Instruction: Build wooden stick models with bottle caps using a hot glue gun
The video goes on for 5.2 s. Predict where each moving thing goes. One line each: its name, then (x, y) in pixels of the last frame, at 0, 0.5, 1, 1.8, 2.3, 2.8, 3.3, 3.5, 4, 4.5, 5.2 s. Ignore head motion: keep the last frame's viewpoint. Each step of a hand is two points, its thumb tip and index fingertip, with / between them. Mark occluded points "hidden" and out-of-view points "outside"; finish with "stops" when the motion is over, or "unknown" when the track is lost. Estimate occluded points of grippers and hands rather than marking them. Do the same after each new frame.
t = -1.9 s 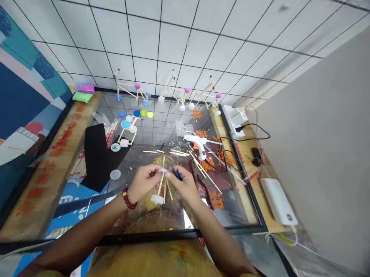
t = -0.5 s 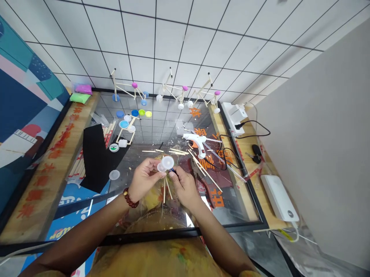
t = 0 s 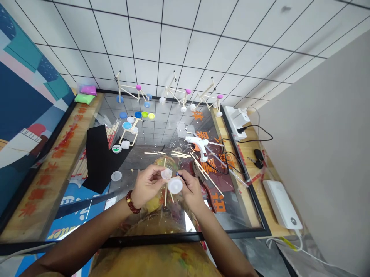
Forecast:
wooden stick with two translucent white caps: (171, 180) (161, 188) (160, 186) (165, 182) (163, 182) (159, 158) (152, 154) (154, 153) (149, 152) (143, 156) (145, 156)
wooden stick: (166, 194) (166, 194) (166, 194) (166, 194) (166, 194) (166, 194) (166, 194) (166, 194) (172, 197) (178, 200) (178, 199)
left hand: (168, 179)/(166, 171) (166, 179)/(161, 173) (169, 180)/(163, 172) (165, 176)/(166, 168) (166, 179)/(169, 169) (160, 167)/(157, 161) (153, 164)/(149, 160) (153, 164)/(150, 158) (152, 162)/(149, 157) (142, 161)/(149, 151) (145, 160)/(148, 149)
right hand: (176, 177)/(174, 180) (174, 182)/(171, 178) (175, 182)/(173, 183) (177, 179)/(174, 178) (178, 178)/(176, 182) (178, 173)/(180, 169) (172, 176)/(174, 176) (170, 177)/(176, 179) (164, 184)/(166, 182) (175, 175)/(173, 169) (171, 177)/(177, 179)

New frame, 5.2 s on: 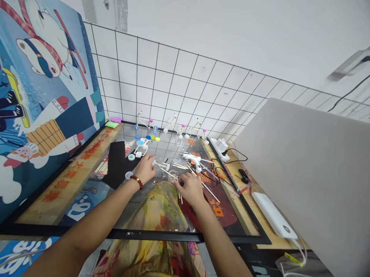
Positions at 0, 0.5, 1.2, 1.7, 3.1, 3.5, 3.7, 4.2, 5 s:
wooden stick with two translucent white caps: (154, 163) (155, 169) (157, 178) (156, 180) (156, 178) (146, 158) stops
wooden stick: (181, 199) (184, 189) (182, 184) (167, 176) (172, 193) stops
wooden stick: (179, 195) (183, 187) (181, 183) (168, 176) (174, 184) stops
left hand: (154, 166)/(157, 157) (152, 162)/(153, 161) (160, 168)/(161, 164) (167, 168)/(164, 170) (157, 169)/(158, 170) (145, 153)/(146, 151) (145, 151)/(145, 148) stops
right hand: (175, 179)/(180, 183) (191, 173)/(190, 174) (181, 183)/(181, 187) (166, 179)/(169, 181) (207, 172)/(205, 173) (148, 205)/(142, 197) (149, 174)/(149, 167) (159, 165)/(155, 160) (156, 162)/(151, 159)

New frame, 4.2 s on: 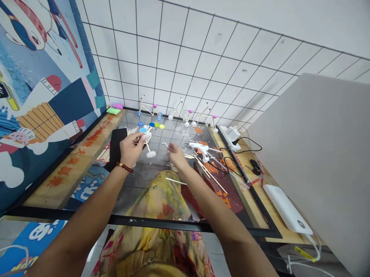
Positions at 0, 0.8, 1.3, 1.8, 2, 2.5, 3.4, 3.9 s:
wooden stick with two translucent white caps: (149, 145) (147, 146) (147, 145) (145, 144) (146, 145) (146, 146) (154, 156) (148, 150)
left hand: (144, 138)/(144, 135) (144, 137)/(144, 135) (142, 137)/(143, 134) (141, 136)/(142, 134) (142, 136)/(143, 135) (144, 138)/(144, 135) (153, 147)/(155, 145) (147, 141)/(149, 139)
right hand: (162, 155)/(158, 149) (159, 150)/(154, 148) (152, 164)/(150, 164) (151, 164)/(151, 164) (150, 164)/(151, 165) (185, 152)/(179, 153) (173, 158)/(173, 159) (166, 175)/(157, 169)

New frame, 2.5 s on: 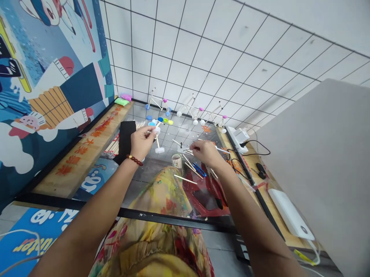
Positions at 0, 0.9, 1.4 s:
wooden stick with two translucent white caps: (158, 141) (164, 151) (160, 145)
left hand: (156, 132)/(156, 129) (165, 142)/(166, 141) (159, 136)/(160, 133)
right hand: (196, 150)/(190, 150) (182, 155)/(181, 155) (176, 171)/(166, 164)

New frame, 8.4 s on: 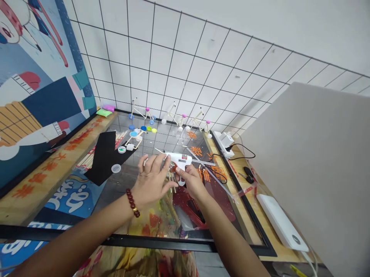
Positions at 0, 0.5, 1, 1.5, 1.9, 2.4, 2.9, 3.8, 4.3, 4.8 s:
white hot glue gun: (180, 160) (180, 160) (181, 159) (187, 158) (186, 159) (190, 157) (190, 157) (185, 160) (184, 160) (174, 165)
left hand: (176, 181)/(171, 158) (177, 176)/(170, 154) (175, 183)/(177, 175) (167, 164)/(164, 165) (181, 159)/(176, 161) (161, 173)/(165, 158) (141, 156)/(148, 164) unknown
right hand: (175, 167)/(177, 165) (176, 167)/(176, 163) (177, 169)/(178, 163) (188, 165)/(183, 164) (187, 167)/(183, 166) (190, 165)/(187, 162) (190, 165)/(188, 163) (185, 168)/(183, 164) (183, 169)/(180, 165) (172, 171)/(172, 166)

